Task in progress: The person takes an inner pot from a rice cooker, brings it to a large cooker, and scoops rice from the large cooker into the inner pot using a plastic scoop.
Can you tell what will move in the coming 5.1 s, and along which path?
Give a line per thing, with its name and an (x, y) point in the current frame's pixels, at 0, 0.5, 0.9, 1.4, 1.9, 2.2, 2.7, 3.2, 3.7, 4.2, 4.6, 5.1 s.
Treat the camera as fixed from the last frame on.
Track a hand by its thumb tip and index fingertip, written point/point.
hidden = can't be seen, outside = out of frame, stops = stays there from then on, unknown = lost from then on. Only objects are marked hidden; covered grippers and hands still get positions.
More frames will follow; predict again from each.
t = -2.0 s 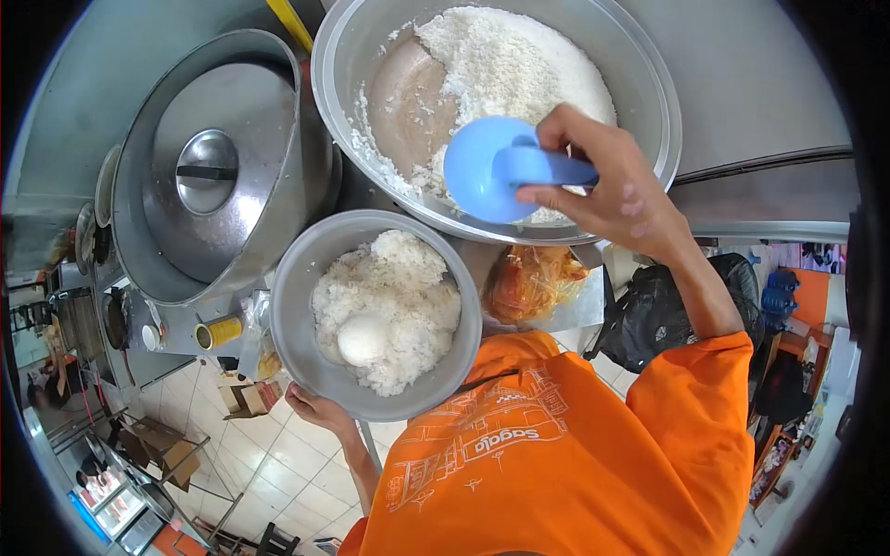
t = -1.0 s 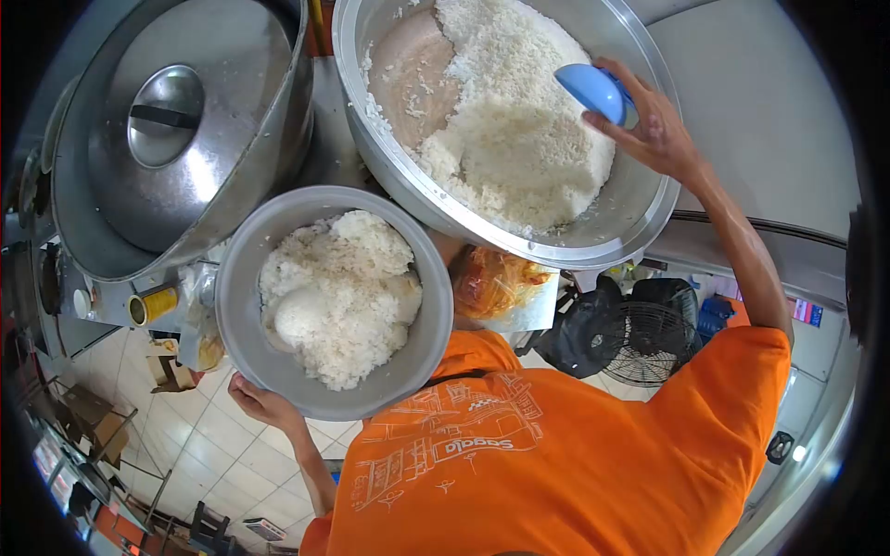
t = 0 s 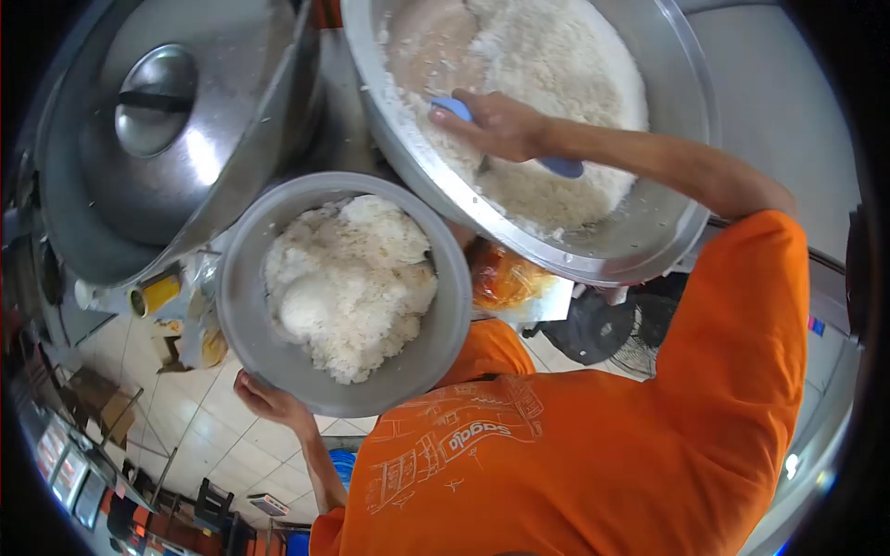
blue plastic rice scoop: (464, 117) (543, 129) (404, 414) (571, 31) (555, 51) (553, 60) (516, 84) (541, 153) (385, 384) (503, 378) (543, 370) (550, 346)
left hand: (243, 380)/(250, 371) (243, 379)/(250, 371) (243, 381)/(250, 370) (242, 383)/(250, 373) (242, 381)/(251, 371) (242, 381)/(251, 371) (241, 384)/(250, 373) (243, 387)/(250, 374) (239, 386)/(243, 373) (339, 345)/(327, 326) (446, 96)/(435, 78) (446, 93)/(433, 64)
right hand: (452, 111)/(474, 104) (519, 80)/(508, 107) (414, 464)/(356, 349) outside/(608, 24) (561, 36)/(558, 26) (558, 28)/(571, 56) (514, 59)/(532, 94) (522, 150)/(564, 161) (396, 430)/(409, 363) (514, 396)/(527, 370) (552, 389)/(561, 361) (560, 367)/(569, 341)

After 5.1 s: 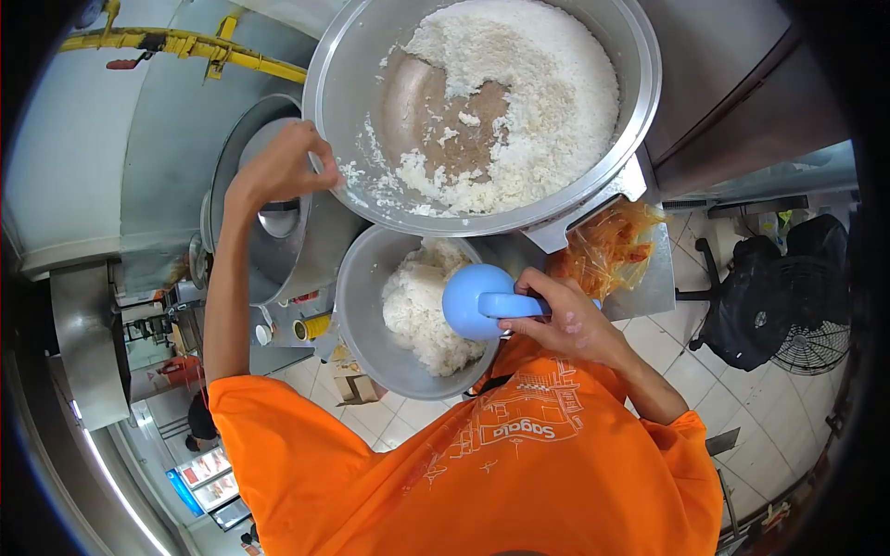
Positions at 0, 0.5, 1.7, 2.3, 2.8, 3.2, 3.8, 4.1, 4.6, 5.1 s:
blue plastic rice scoop: (489, 303) (464, 326) (446, 8) (426, 142) (394, 153) (320, 349) (429, 19) (413, 89) (444, 152) (278, 311)
left hand: (333, 172)/(324, 164) (340, 192)/(326, 191) (382, 367)/(383, 359) (373, 370)/(377, 369) (358, 375)/(358, 368) (355, 377)/(348, 367) (357, 365)/(365, 358) stops
right hand: (508, 324)/(525, 300) (488, 356)/(501, 314) (433, 21)/outside (408, 150)/(428, 128) (334, 139)/(398, 165) (346, 363)/(295, 332) (423, 33)/(427, 5) (394, 95)/(405, 80) (388, 147)/(442, 140) (296, 337)/(263, 278)

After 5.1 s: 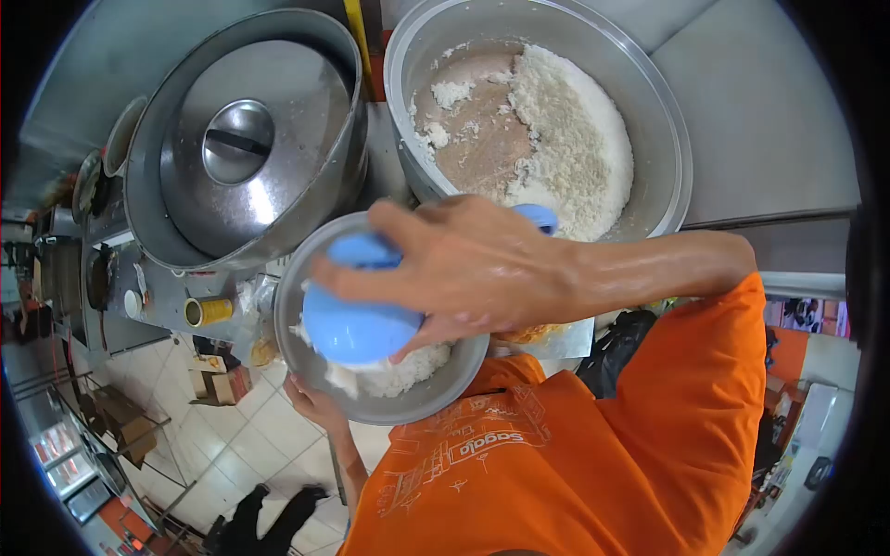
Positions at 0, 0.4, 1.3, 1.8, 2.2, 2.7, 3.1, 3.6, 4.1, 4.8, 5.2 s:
blue plastic rice scoop: (367, 299) (484, 99) (542, 211) (466, 269) (580, 150) (614, 177) (580, 187) (565, 196) (517, 192) (426, 284) (402, 344)
left hand: (295, 378)/(297, 366) (296, 376)/(300, 367) (291, 371)/(295, 363) (289, 373)/(291, 363) (291, 373)/(291, 365) (289, 370)/(292, 362) (288, 370)/(294, 366) (290, 373)/(292, 368) (291, 373)/(291, 365) (288, 375)/(288, 364) (284, 396)/(281, 378)
right hand: (396, 348)/(344, 235) (477, 107)/(488, 77) (534, 209)/(527, 199) (513, 322)/(482, 220) (590, 170)/(587, 129) (600, 188)/(627, 177) (562, 188)/(594, 187) (545, 196)/(568, 195) (511, 180)/(503, 175) (459, 341)/(456, 244) (437, 344)/(454, 329)

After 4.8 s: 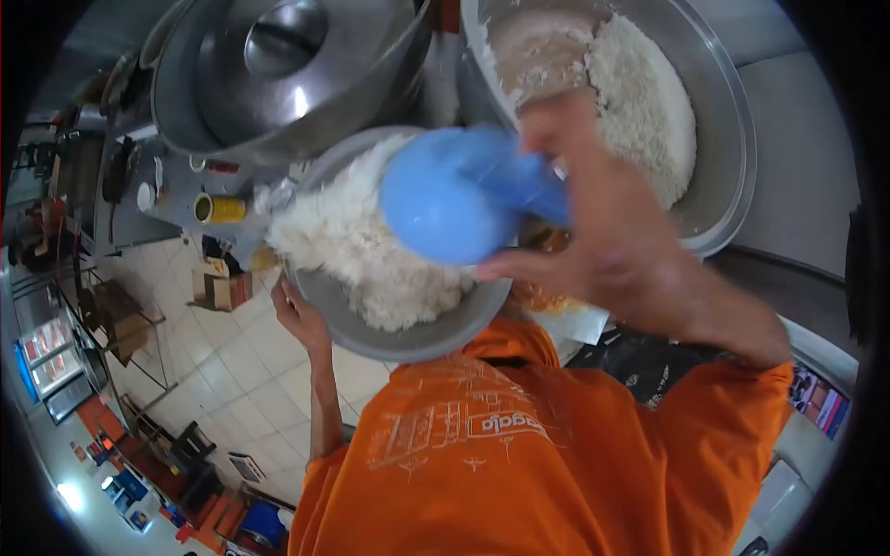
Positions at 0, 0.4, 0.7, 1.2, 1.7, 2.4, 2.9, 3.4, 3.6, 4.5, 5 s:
blue plastic rice scoop: (466, 192) (415, 272) (415, 272) (415, 272) (415, 272) (571, 353) (721, 160) (687, 141) (670, 136) (553, 124) (642, 126)
left hand: (285, 283)/(288, 271) (275, 304)/(277, 284) (271, 317)/(274, 293) (415, 357)/(413, 341) (361, 338)/(356, 338) (332, 304)/(336, 297) (331, 294)/(331, 295) (343, 282)/(337, 290) (332, 278)/(335, 280) (318, 288)/(318, 275) (317, 285)/(314, 275)
right hand: (489, 268)/(514, 150) (453, 280)/(475, 269) (477, 278)/(473, 273) (421, 355)/(412, 348) (449, 303)/(464, 270) (556, 402)/(662, 325) (726, 177)/(734, 132) (670, 144)/(693, 144) (654, 143)/(678, 140) (543, 111)/(541, 121) (665, 98)/(578, 74)

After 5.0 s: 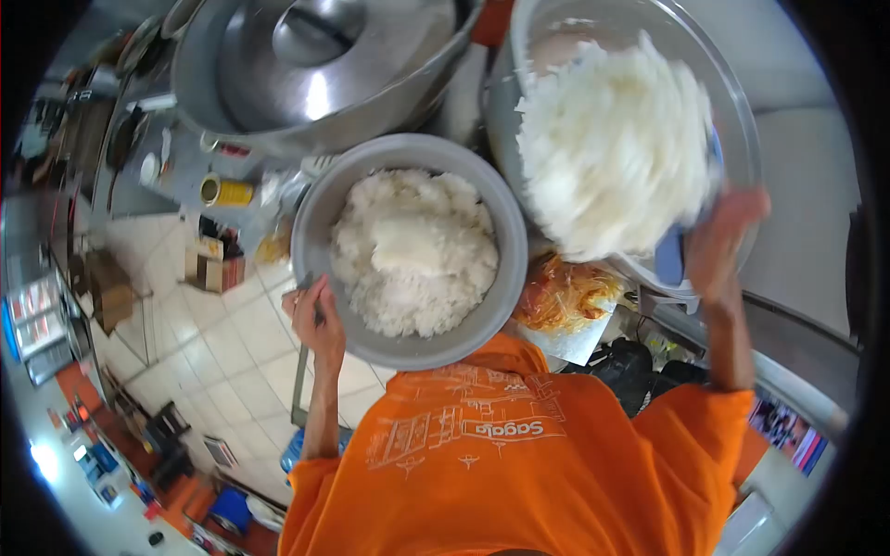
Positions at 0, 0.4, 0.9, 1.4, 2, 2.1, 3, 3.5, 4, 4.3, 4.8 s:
blue plastic rice scoop: (679, 188) (420, 266) (700, 143) (654, 142) (617, 157) (633, 136) (609, 74) (646, 178) (608, 140) (693, 211) (595, 110)
left hand: (324, 287)/(322, 277) (314, 298)/(314, 275) (322, 294)/(322, 296) (290, 293)/(282, 282) (288, 295)/(283, 282) (289, 296)/(284, 281) (286, 288)/(296, 278) (290, 285)/(299, 276) (288, 288)/(292, 276) (286, 289)/(295, 279) (279, 295)/(292, 278)
right hand: (709, 174)/(623, 121) (445, 280)/(461, 225) (689, 150)/(708, 115) (639, 144)/(661, 139) (614, 118)/(589, 167) (640, 99)/(603, 148) (600, 99)/(612, 45) (654, 188)/(627, 152) (631, 157)/(613, 115) (702, 209)/(669, 182) (606, 131)/(605, 96)

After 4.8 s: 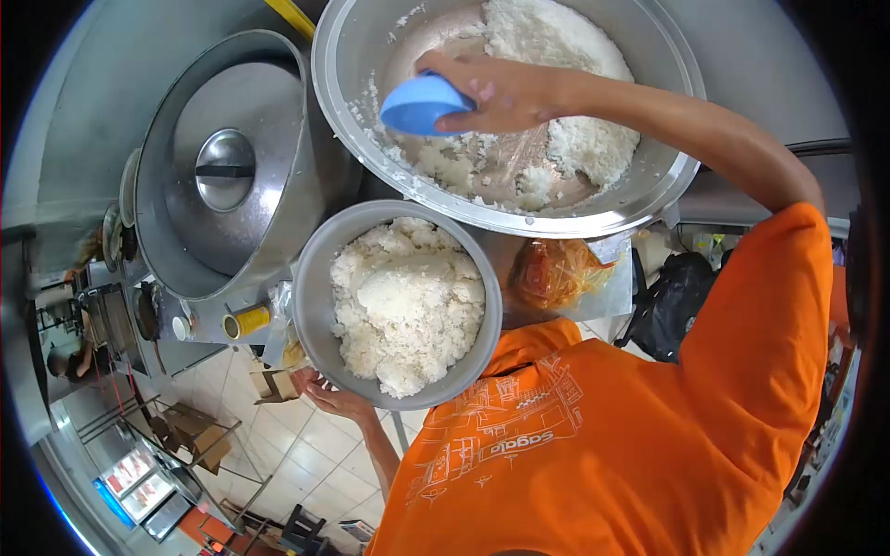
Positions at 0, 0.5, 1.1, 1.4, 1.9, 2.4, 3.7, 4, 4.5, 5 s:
blue plastic rice scoop: (430, 106) (480, 100) (519, 94) (512, 65) (529, 179) (613, 70) (481, 145) (476, 118) (399, 371) (419, 364)
left hand: (306, 388)/(315, 369) (313, 341)/(311, 330) (404, 211)/(400, 212) (367, 312)/(361, 316) (358, 364)/(355, 361) (333, 368)/(316, 363) (319, 392)/(328, 384) (318, 392)/(328, 385) (321, 401)/(323, 393) (323, 393)/(337, 388)
right hand: (445, 120)/(428, 86) (513, 129)/(466, 93) (538, 116)/(507, 77) (509, 86)/(499, 54) (515, 192)/(520, 175) (610, 87)/(611, 47) (458, 155)/(451, 133) (430, 57)/(444, 102) (380, 333)/(384, 322) (453, 364)/(452, 354)

